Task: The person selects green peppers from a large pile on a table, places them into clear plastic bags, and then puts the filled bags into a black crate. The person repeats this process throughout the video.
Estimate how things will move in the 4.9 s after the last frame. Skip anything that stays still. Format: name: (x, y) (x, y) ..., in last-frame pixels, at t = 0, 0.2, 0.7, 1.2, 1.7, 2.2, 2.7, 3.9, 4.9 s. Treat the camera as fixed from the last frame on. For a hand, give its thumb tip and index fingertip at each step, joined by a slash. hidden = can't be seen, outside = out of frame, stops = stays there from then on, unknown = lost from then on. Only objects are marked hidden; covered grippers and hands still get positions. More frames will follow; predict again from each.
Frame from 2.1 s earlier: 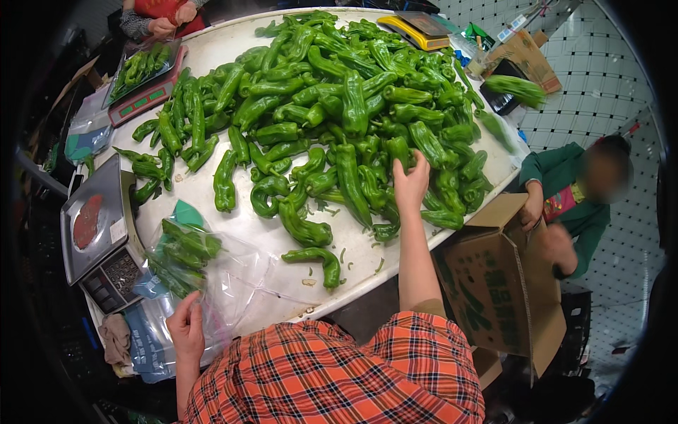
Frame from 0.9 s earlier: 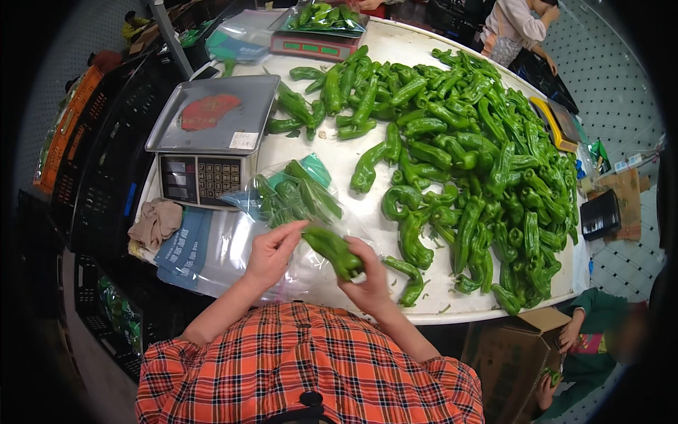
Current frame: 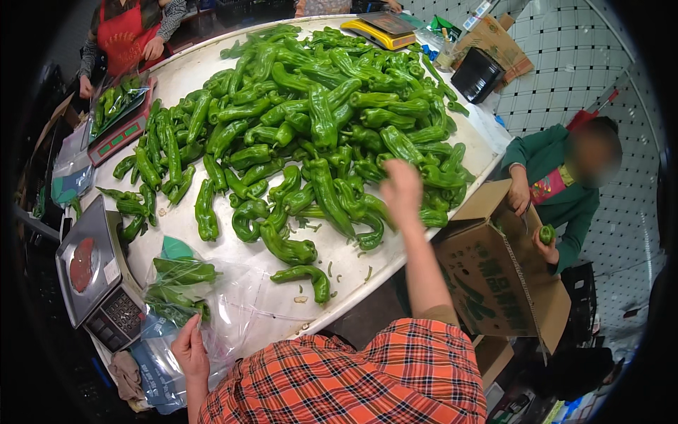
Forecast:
clear plastic bag with green label: (199, 299) (200, 297) (192, 296) (188, 300) (183, 309) (195, 313) (199, 310) (182, 315) (206, 301)
broad green pepper: hidden (428, 175) (333, 205) (269, 254) (185, 305) (179, 308) hidden hidden hidden
smooth tapered green pepper: (378, 210) (378, 210) (378, 210) (378, 210) (378, 210) (378, 210) (378, 212) (237, 322) hidden
left hand: (196, 328)/(197, 316) (196, 326)/(197, 316) (199, 327)/(201, 317) (195, 320)/(200, 310) (215, 339)/(211, 325) (212, 353)/(205, 340) (220, 352)/(211, 339) (189, 328)/(201, 324) (173, 328)/(186, 326)
right hand: (389, 186)/(388, 169) (428, 185)/(435, 162) (389, 185)/(363, 177) (298, 243)/(270, 244) (205, 331)/(195, 298) (242, 329)/(229, 318) (379, 211)/(388, 203) (251, 332)/(240, 304) (420, 224)/(429, 200)

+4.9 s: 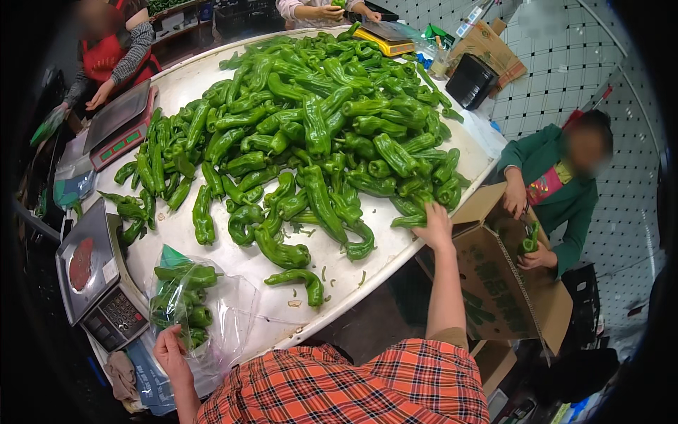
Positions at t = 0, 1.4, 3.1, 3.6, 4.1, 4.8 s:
clear plastic bag with green label: (199, 305) (162, 301) (94, 279) stops
short green pepper: (411, 220) hidden hidden hidden hidden (86, 272)
left hand: (167, 331)/(180, 330) (150, 389)/(141, 368) (153, 389)/(145, 373) (139, 384)/(133, 374) (143, 373)/(137, 363) (145, 374)/(142, 364)
right hand: (409, 226)/(417, 203) (155, 300)/(135, 266) unknown

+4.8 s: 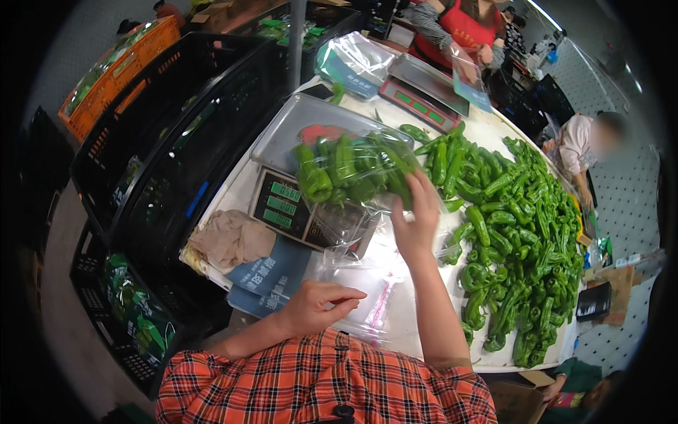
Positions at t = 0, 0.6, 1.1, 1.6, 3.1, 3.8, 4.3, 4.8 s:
clear plastic bag with green label: (355, 175) (355, 175) (355, 175) (355, 175) (369, 178) (360, 178) (373, 177) (406, 320)
short green pepper: (403, 185) (440, 285) (437, 276) (431, 273) stops
long straight green pepper: hidden hidden hidden hidden (421, 279) (369, 168) hidden hidden
left hand: (355, 306)/(363, 297) (377, 325)/(385, 318) (341, 283)/(348, 261) (313, 221)/(304, 184) (340, 231)/(344, 218) (326, 260)/(325, 226) (304, 193)/(311, 182) (373, 254)/(381, 248)
right hand: (400, 203)/(411, 178) (434, 300)/(446, 286) (429, 295)/(437, 281) (435, 303)/(448, 289) (433, 298)/(421, 292) (438, 259)/(464, 244) (467, 195)/(463, 206) (530, 288)/(526, 293)

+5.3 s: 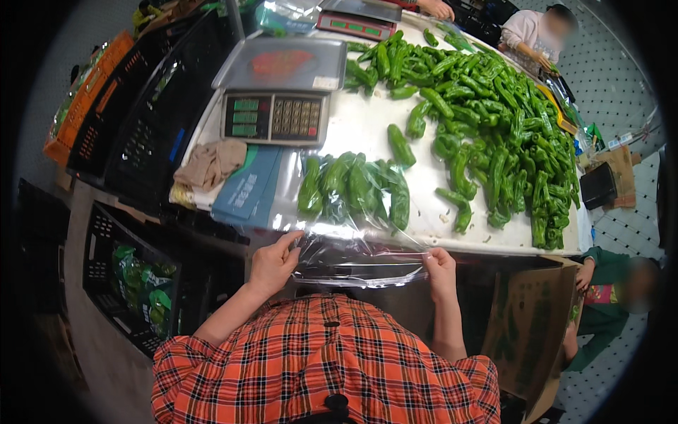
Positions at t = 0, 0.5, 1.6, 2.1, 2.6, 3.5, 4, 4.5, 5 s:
clear plastic bag with green label: (355, 207) (348, 217) (348, 210) (348, 205) (350, 201) (354, 191) (359, 182) (346, 180) (254, 234)
thin adhesive backing strip: hidden (362, 297) (475, 284) (457, 278) hidden hidden hidden hidden hidden
left hand: (296, 253)/(298, 233) (292, 261)/(294, 240) (282, 263)/(289, 239) (288, 247)/(297, 234) (291, 174)/(299, 188) (317, 190)/(314, 180) (313, 183)/(316, 158) (304, 220)/(291, 142) (214, 281)/(195, 240)
right hand: (425, 254)/(424, 256) (340, 282)/(342, 270) (546, 291)/(541, 298) (401, 267)/(403, 258) (432, 197)/(423, 209) (399, 194)/(395, 185) (409, 195)/(399, 172) (410, 166)/(379, 162) (296, 171)/(286, 189)

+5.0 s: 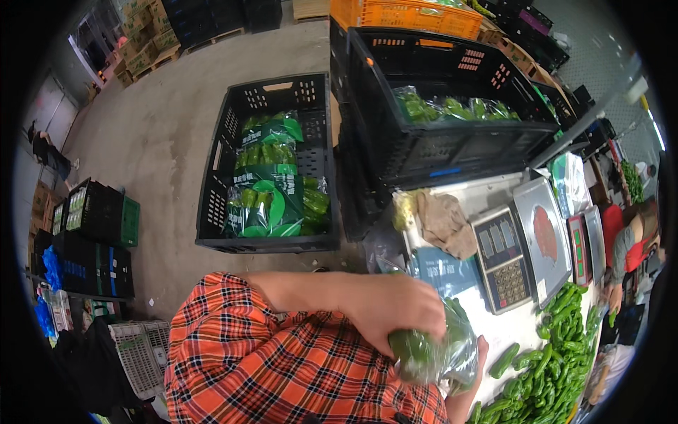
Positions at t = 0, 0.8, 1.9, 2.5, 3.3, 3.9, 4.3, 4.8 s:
clear plastic bag with green label: (436, 344) (288, 138) (304, 154) (306, 153) hidden hidden hidden hidden
clear plastic bag with green label: hidden hidden hidden hidden (456, 306) (566, 327) (527, 345) (510, 345)
left hand: (401, 356)/(440, 337) (269, 131)/(281, 122) (312, 171)/(299, 154) (305, 188)/(316, 170) (449, 309)/(470, 305) (493, 368)/(515, 366) (520, 354)/(522, 350) (512, 357)/(513, 356)
right hand: (487, 338)/(463, 326) (391, 257)/(380, 265) (373, 279)/(367, 282) (402, 360)/(394, 355) (447, 340)/(454, 336) (554, 375)/(548, 376) (523, 370)/(521, 372) (515, 368)/(518, 366)

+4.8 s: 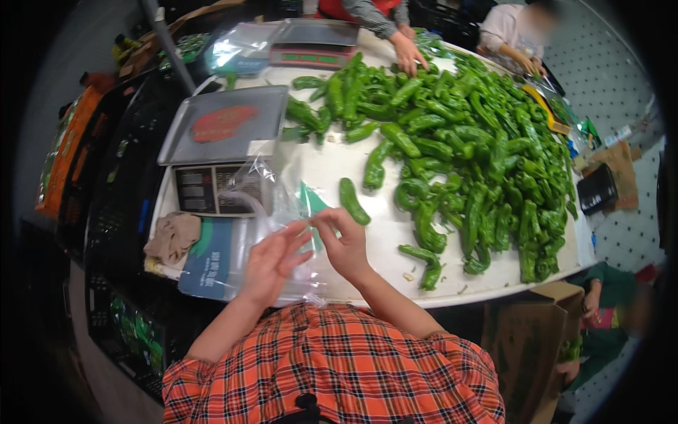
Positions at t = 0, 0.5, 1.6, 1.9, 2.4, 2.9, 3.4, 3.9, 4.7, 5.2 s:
clear plastic bag with green label: (281, 223) (318, 218) (273, 211) (306, 220) (328, 237) (320, 201) (332, 223) (333, 212) (316, 204) (314, 206)
long curved green pepper: (472, 220) (472, 220) (472, 220) (472, 220) (471, 201) (440, 208) (342, 246) (340, 220) (337, 185) (330, 199)
left hand: (277, 236)/(295, 224) (250, 222)/(263, 197) (219, 234)/(213, 227) (265, 255)/(265, 251) (282, 275)/(278, 262) (262, 225)/(267, 219) (306, 245)/(311, 230) (312, 259)/(317, 243) (302, 260)/(307, 245) (296, 256)/(299, 242)
right hand: (318, 222)/(319, 217) (301, 266)/(295, 259) (352, 222)/(339, 208) (356, 191)/(366, 167) (463, 208)/(478, 202) (458, 234)/(476, 207) (354, 264)/(339, 250) (329, 259)/(340, 228) (330, 223)/(341, 198) (471, 156)/(485, 141)

